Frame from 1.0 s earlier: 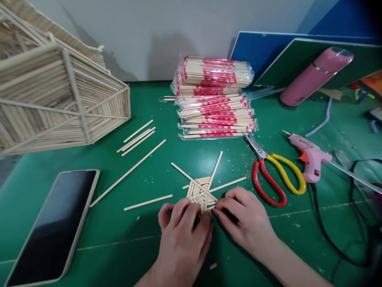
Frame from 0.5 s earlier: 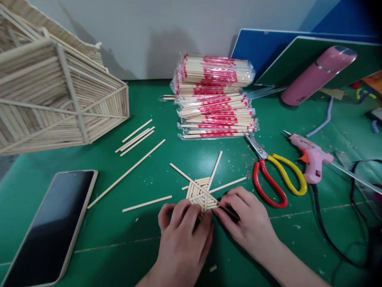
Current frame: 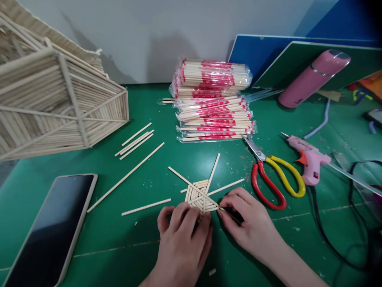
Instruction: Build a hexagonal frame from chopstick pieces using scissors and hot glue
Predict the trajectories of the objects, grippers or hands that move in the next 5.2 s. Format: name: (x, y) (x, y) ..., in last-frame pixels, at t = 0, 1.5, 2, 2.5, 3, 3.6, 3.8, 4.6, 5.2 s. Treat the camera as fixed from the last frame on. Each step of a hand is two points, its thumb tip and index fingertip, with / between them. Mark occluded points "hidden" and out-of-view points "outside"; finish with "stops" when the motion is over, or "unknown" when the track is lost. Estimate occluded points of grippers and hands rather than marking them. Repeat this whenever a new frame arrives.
pink hot glue gun: (308, 155) (308, 155) (309, 155) (320, 152) (285, 185) (292, 186) (265, 196) (360, 188) (274, 234)
short chopstick piece: hidden (225, 258) (225, 258) (225, 258) (225, 258) (230, 247) (240, 264) (185, 254) hidden
left hand: (210, 225)/(212, 215) (209, 227)/(213, 226) (200, 231)/(210, 230) (206, 238)/(213, 233) (207, 242)/(211, 234) (219, 243)/(220, 245) (228, 256)/(229, 256) (183, 253)/(201, 243) (192, 226)/(201, 215)
right hand: (225, 210)/(220, 210) (249, 213)/(242, 209) (317, 177)/(320, 168) (329, 166)/(321, 165) (296, 228)/(275, 212) (302, 222)/(289, 212) (279, 235)/(260, 226) (355, 222)/(345, 203) (280, 272)/(263, 245)

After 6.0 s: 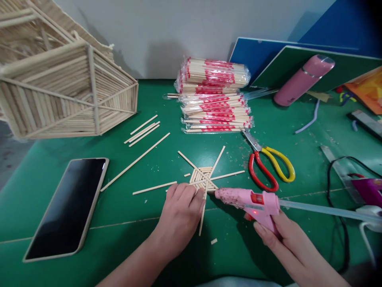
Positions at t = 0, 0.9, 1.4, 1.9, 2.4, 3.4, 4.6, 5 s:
pink hot glue gun: (257, 204) (256, 204) (256, 204) (257, 201) (260, 202) (265, 202) (269, 201) (268, 201)
right hand: (258, 229)/(247, 216) (258, 228)/(250, 218) (258, 228)/(249, 213) (259, 225)/(250, 213) (260, 226)/(255, 220) (266, 227)/(267, 231) (269, 226)/(263, 221) (271, 227)/(266, 222)

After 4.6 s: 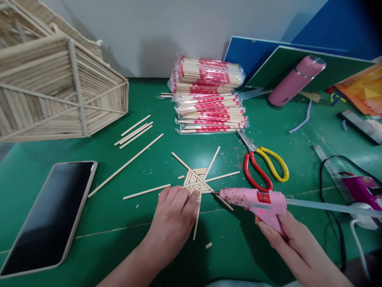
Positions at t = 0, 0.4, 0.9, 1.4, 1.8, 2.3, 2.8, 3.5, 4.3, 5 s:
pink hot glue gun: (263, 203) (263, 203) (263, 204) (264, 203) (264, 204) (265, 202) (278, 172) (289, 149) stops
short chopstick piece: hidden hidden hidden hidden hidden hidden hidden (195, 210) (208, 206) (206, 195)
left hand: (196, 204)/(200, 196) (196, 204)/(199, 197) (196, 204)/(200, 197) (196, 203)/(200, 196) (195, 204)/(200, 196) (195, 204)/(200, 196) (195, 204)/(199, 195) (197, 211)/(201, 192) (208, 213)/(208, 205) (199, 202)/(205, 186)
right hand: (264, 228)/(258, 223) (265, 229)/(260, 224) (265, 231)/(259, 223) (264, 228)/(260, 225) (265, 226)/(260, 225) (266, 226)/(261, 222) (274, 192)/(275, 191) (299, 157)/(307, 146) (219, 206)/(214, 208) (218, 197)/(211, 200)

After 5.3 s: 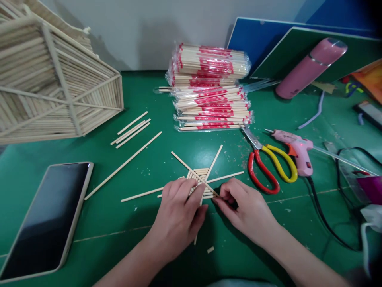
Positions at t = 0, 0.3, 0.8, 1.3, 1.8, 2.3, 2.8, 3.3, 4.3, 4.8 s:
left hand: (202, 204)/(207, 188) (204, 201)/(208, 186) (203, 200)/(208, 189) (207, 197)/(208, 190) (208, 195)/(209, 188) (209, 198)/(208, 190) (209, 201)/(208, 190) (209, 202)/(212, 188) (202, 194)/(209, 182) (205, 197)/(210, 186)
right hand: (220, 199)/(223, 202) (216, 199)/(222, 201) (216, 196)/(222, 197) (223, 198)/(224, 199) (222, 198)/(222, 198) (224, 199)/(223, 201) (224, 202)/(225, 205) (223, 203)/(227, 207) (224, 198)/(217, 189) (226, 200)/(219, 190)

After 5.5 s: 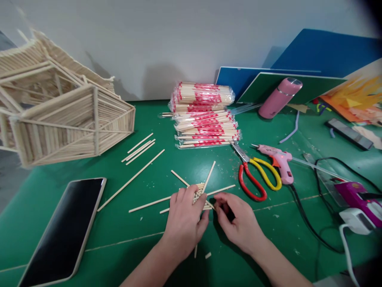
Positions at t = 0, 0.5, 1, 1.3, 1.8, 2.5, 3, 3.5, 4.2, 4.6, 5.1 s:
right hand: (221, 209)/(214, 198) (217, 207)/(210, 202) (228, 200)/(221, 193) (260, 191)/(251, 187) (217, 204)/(215, 208) (222, 207)/(217, 190) (318, 185)/(311, 179) (221, 214)/(216, 194) (213, 211)/(212, 209) stops

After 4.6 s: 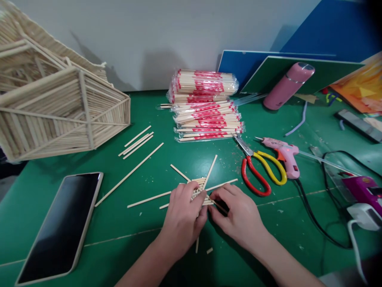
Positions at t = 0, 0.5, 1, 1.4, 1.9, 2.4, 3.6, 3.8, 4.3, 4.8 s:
left hand: (203, 205)/(209, 195) (203, 205)/(208, 195) (203, 207)/(208, 193) (203, 206)/(208, 192) (203, 206)/(209, 194) (195, 204)/(203, 199) (192, 199)/(198, 197) (192, 199)/(199, 198) (199, 205)/(205, 195) (201, 205)/(206, 193)

